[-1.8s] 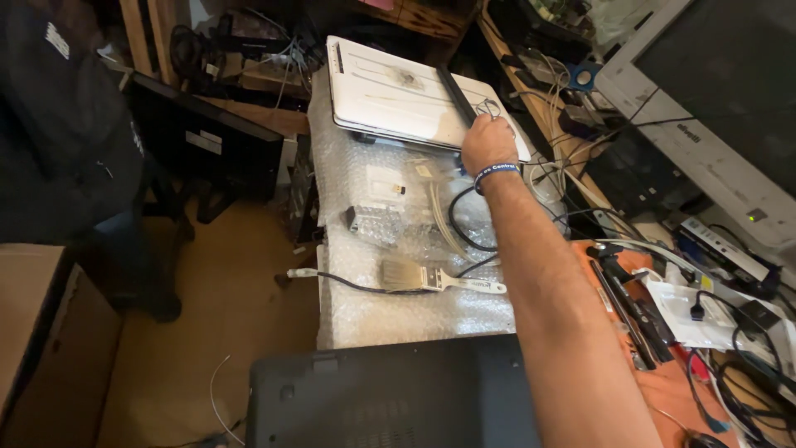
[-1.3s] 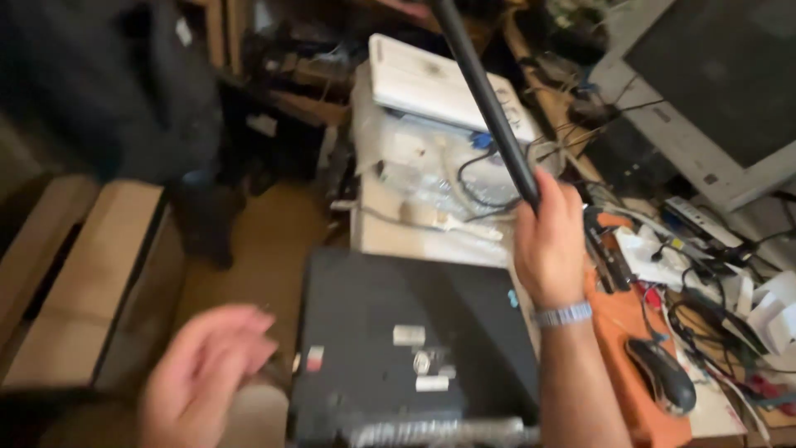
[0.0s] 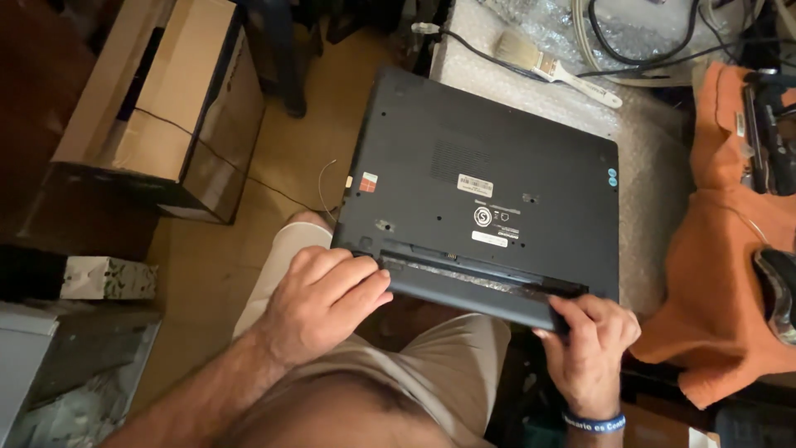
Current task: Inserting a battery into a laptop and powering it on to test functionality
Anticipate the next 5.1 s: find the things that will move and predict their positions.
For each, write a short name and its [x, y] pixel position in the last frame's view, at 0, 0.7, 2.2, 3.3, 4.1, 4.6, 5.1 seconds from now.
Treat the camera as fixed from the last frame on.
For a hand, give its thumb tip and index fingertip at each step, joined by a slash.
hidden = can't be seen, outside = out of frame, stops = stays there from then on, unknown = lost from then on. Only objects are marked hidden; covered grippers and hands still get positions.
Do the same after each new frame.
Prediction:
long black laptop battery: [473, 296] [471, 285] [480, 294] [490, 291] [486, 277] [478, 269] [478, 269]
left hand: [389, 290]/[383, 278] [384, 280]/[394, 272] [387, 277]/[389, 282] [388, 278]/[393, 265] [387, 278]/[371, 200] [394, 268]/[372, 191] [384, 265]/[370, 196]
right hand: [538, 333]/[558, 300] [529, 320]/[547, 292] [562, 330]/[583, 329] [578, 331]/[588, 323] [578, 317]/[625, 278] [578, 313]/[627, 276] [578, 310]/[627, 277]

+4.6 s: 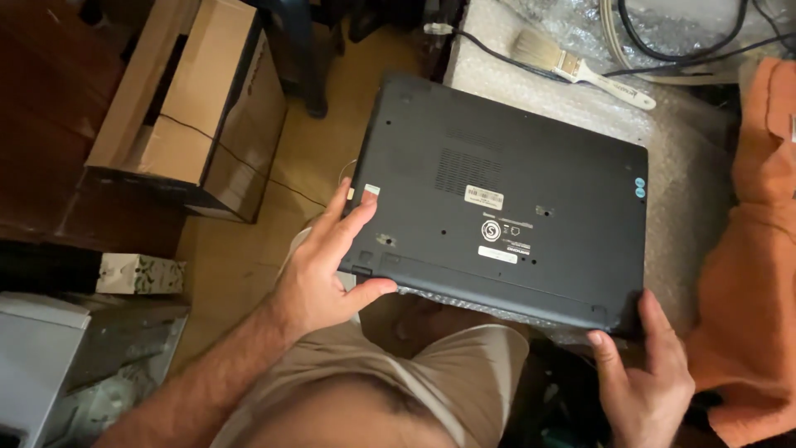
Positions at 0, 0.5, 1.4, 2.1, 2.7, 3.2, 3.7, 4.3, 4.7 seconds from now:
dark gray Bangho laptop: [500, 202] [494, 202] [489, 204] [499, 196] [499, 196] [499, 196] [495, 204] [543, 144] [535, 202]
left hand: [396, 282]/[372, 204] [386, 279]/[371, 209] [374, 292]/[363, 209] [390, 274]/[374, 265] [392, 260]/[399, 258] [373, 286]/[355, 215] [385, 191]/[388, 184] [380, 181]/[376, 112] [373, 138]/[394, 102]
right hand: [596, 335]/[652, 298] [594, 332]/[652, 299] [586, 327]/[615, 316] [578, 322]/[621, 307] [580, 327]/[619, 309] [582, 334]/[639, 311] [636, 295]/[675, 269] [751, 264]/[756, 239] [781, 258]/[787, 227]

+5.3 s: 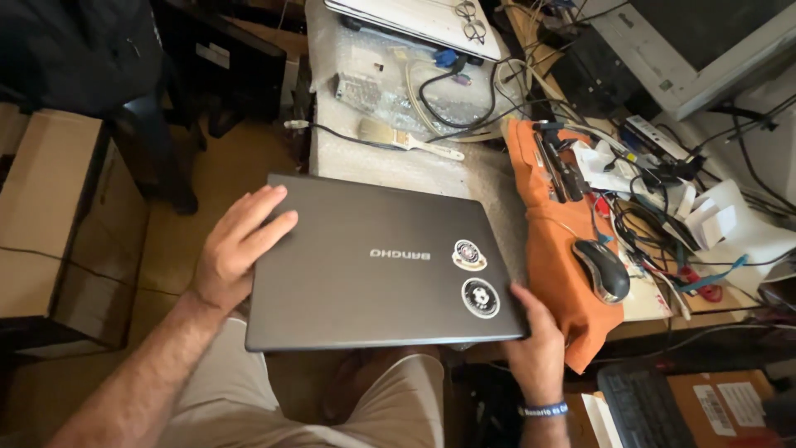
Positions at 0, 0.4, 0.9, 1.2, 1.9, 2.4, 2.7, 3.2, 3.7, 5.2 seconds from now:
dark gray Bangho laptop: [388, 264] [381, 267] [379, 268] [379, 265] [381, 217] [376, 214] [377, 204] stops
left hand: [278, 237]/[292, 218] [273, 257]/[248, 212] [292, 371]/[251, 286] [297, 372]/[249, 281] [278, 353]/[254, 284] [275, 356]/[249, 285] [246, 283]/[250, 251] [278, 198]/[267, 213] [275, 202]/[276, 213] [264, 220]/[266, 223]
right hand: [510, 328]/[516, 284] [464, 351]/[493, 293] [398, 350]/[379, 317] [396, 353]/[373, 336] [471, 78]/[476, 68] unknown

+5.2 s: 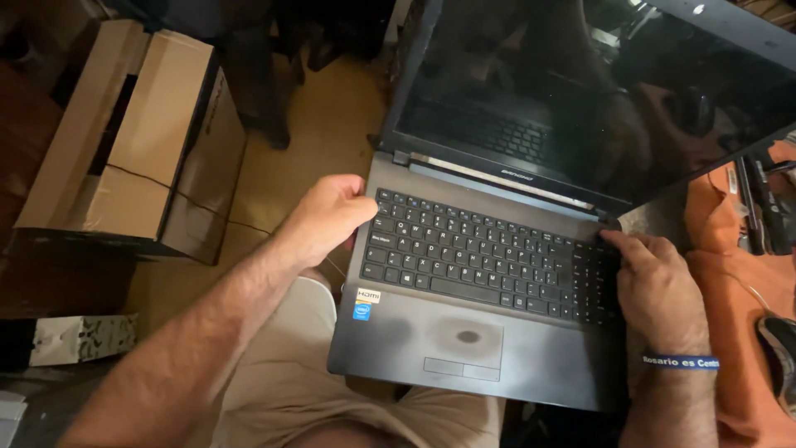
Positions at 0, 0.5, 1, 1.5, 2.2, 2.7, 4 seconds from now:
left hand: [366, 211]/[368, 216] [366, 211]/[379, 217] [365, 211]/[381, 215] [367, 201]/[366, 202] [372, 196]/[383, 195] [371, 206]/[386, 204] [331, 205]/[341, 197]
right hand: [632, 269]/[607, 231] [631, 265]/[604, 230] [633, 259]/[606, 230] [629, 257]/[606, 231] [633, 256]/[605, 229] [635, 260]/[605, 228] [658, 317]/[639, 278]

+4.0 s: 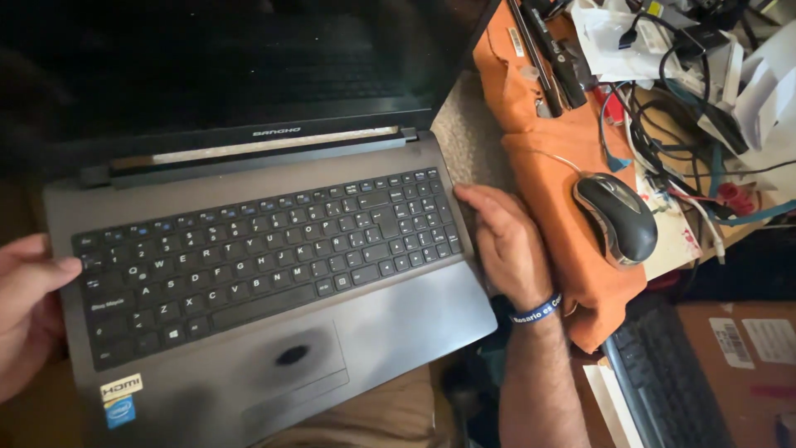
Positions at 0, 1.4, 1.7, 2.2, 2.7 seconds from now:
left hand: [70, 265]/[90, 244] [79, 308]/[94, 316] [69, 364]/[104, 357] [102, 413]/[133, 373] [141, 443]/[173, 395]
right hand: [489, 223]/[457, 192] [462, 177]/[421, 155] [459, 177]/[418, 152] [468, 179]/[422, 153] [462, 191]/[421, 157]

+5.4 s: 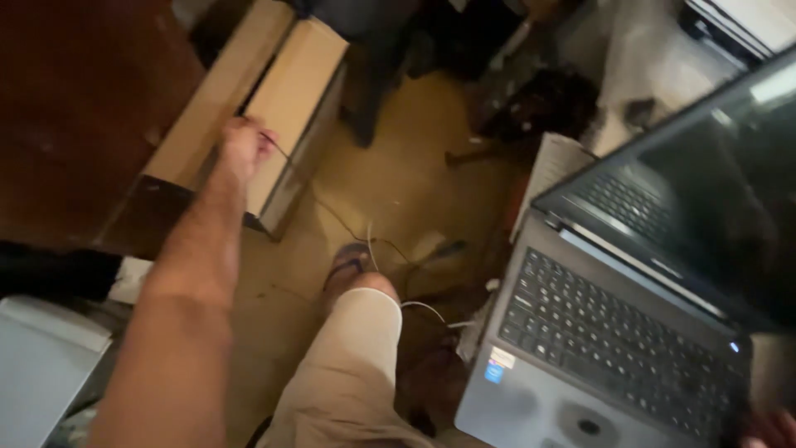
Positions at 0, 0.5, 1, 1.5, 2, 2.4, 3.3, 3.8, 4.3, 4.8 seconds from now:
black charger cable with barrel plug: [294, 167] [261, 179] [292, 194] [456, 180] [490, 203] [495, 214] [492, 220] [500, 224] [523, 230] [555, 295]
left hand: [260, 123]/[260, 122] [231, 121]/[243, 137] [313, 205]/[319, 187] [463, 190]/[482, 188] [499, 200]/[502, 202] [507, 212]/[505, 212] [504, 217]/[505, 221] [510, 222]/[508, 226] [526, 232]/[524, 239] [532, 342]/[534, 305]

